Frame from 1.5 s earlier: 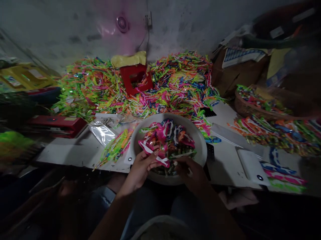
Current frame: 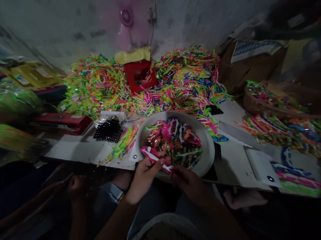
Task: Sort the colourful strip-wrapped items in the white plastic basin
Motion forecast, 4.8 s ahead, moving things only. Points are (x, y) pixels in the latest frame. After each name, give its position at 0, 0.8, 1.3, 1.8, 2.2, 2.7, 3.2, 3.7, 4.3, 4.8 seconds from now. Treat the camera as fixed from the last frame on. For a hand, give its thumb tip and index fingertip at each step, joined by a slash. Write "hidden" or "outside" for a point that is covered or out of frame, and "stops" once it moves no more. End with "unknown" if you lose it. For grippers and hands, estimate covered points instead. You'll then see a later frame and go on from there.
pink and white wrapped item: (157, 160) (130, 141) hidden hidden hidden hidden hidden hidden hidden hidden
orange and white wrapped item: hidden hidden hidden (168, 150) (160, 152) (160, 152) (154, 150) (154, 151) (155, 153) (156, 154)
left hand: (164, 160)/(165, 155) (131, 134)/(129, 128) (161, 144)/(160, 147) (167, 160)/(165, 145) (162, 150)/(161, 146) (166, 153)/(166, 148) (160, 151)/(160, 150) (161, 152)/(159, 150) (162, 153)/(160, 151) (165, 157)/(162, 153)
right hand: (172, 174)/(170, 175) (177, 172)/(176, 166) (170, 163)/(174, 168) (174, 150)/(173, 145) (170, 162)/(170, 164) (177, 161)/(175, 158) (172, 170)/(172, 167) (171, 173)/(173, 171) (174, 174)/(174, 173) (172, 171)/(171, 173)

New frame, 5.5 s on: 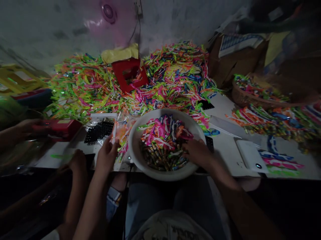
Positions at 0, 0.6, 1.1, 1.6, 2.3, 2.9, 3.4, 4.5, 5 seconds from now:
green and white wrapped item: hidden hidden hidden hidden (157, 147) (152, 145) (151, 146) (119, 137) hidden
left hand: (120, 141)/(114, 135) (165, 152)/(166, 144) unknown
right hand: (184, 153)/(183, 148) (169, 150)/(170, 151) (185, 147)/(186, 149) (185, 160)/(182, 158) (170, 154)/(174, 152) (168, 160)/(168, 157) (167, 159)/(167, 157) (173, 171)/(175, 166) (171, 145)/(171, 145)

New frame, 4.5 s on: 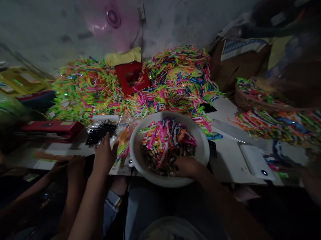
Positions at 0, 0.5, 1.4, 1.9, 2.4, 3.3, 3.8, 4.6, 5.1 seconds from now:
pink and white wrapped item: hidden hidden (153, 147) (157, 153) (151, 150) (152, 150) (152, 149) (146, 152) (125, 148)
left hand: (120, 141)/(113, 133) (160, 146)/(160, 141) (147, 155)/(142, 148) (107, 165)/(103, 163) (138, 152)/(138, 152) (145, 153)/(146, 151) (157, 150)/(155, 147) (146, 149)/(146, 144) (128, 135)/(121, 126)
right hand: (175, 176)/(177, 170) (173, 149)/(173, 149) (168, 157)/(169, 155) (171, 154)/(173, 154) (175, 154)/(173, 158) (171, 164)/(171, 161) (170, 164)/(171, 162) (169, 161)/(169, 165) (177, 173)/(177, 167)

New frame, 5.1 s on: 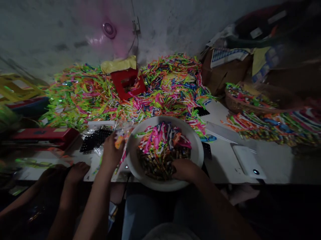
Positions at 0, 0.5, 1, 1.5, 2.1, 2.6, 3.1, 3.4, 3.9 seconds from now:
pink and white wrapped item: hidden (158, 134) (166, 155) (171, 157) (158, 161) (152, 153) (152, 153) (152, 153) (154, 156)
left hand: (124, 140)/(118, 131) (159, 136)/(158, 133) (159, 164)/(159, 162) (163, 166)/(161, 164) (162, 158)/(163, 155) (112, 172)/(110, 169) (156, 152)/(156, 151) (154, 153)/(153, 151) (157, 156)/(159, 152)
right hand: (174, 176)/(174, 171) (178, 175)/(173, 172) (182, 149)/(181, 149) (176, 155)/(176, 156) (176, 155)/(171, 156) (171, 163)/(171, 157) (172, 164)/(169, 159) (171, 163)/(170, 160) (171, 162)/(169, 162)

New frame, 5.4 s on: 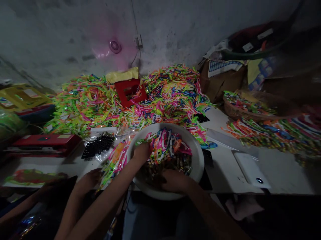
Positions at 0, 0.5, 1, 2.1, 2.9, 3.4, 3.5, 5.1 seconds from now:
pink and white wrapped item: hidden (147, 160) (148, 156) (150, 157) (150, 157) (151, 159) (151, 159) (123, 165)
left hand: (152, 149)/(153, 147) (146, 158)/(150, 158) (153, 157)/(152, 152) (93, 188)/(82, 190) (114, 154)/(118, 159) (158, 163)/(158, 159) (159, 164)/(159, 160) (156, 147)/(154, 146)
right hand: (162, 185)/(160, 182) (162, 161)/(161, 159) (170, 171)/(167, 165) (167, 169)/(166, 166) (165, 172)/(162, 170) (165, 172)/(166, 176) (164, 173)/(166, 177) (166, 171)/(164, 170)

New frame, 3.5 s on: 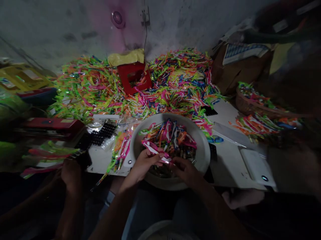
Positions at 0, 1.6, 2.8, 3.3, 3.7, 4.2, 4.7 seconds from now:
pink and white wrapped item: (157, 151) (126, 154) stops
blue and white wrapped item: hidden hidden (161, 155) (154, 147) (155, 147) (156, 148) (154, 154)
left hand: (164, 155)/(164, 151) (160, 138)/(158, 137) (167, 164)/(169, 156) (159, 147)/(158, 141) (159, 147)/(159, 141) (161, 150)/(162, 147) (161, 156)/(162, 153)
right hand: (169, 165)/(170, 168) (169, 163)/(167, 161) (170, 160)/(171, 164) (172, 159)/(171, 158) (171, 160)/(171, 161) (170, 159)/(167, 158) (169, 166)/(167, 166)

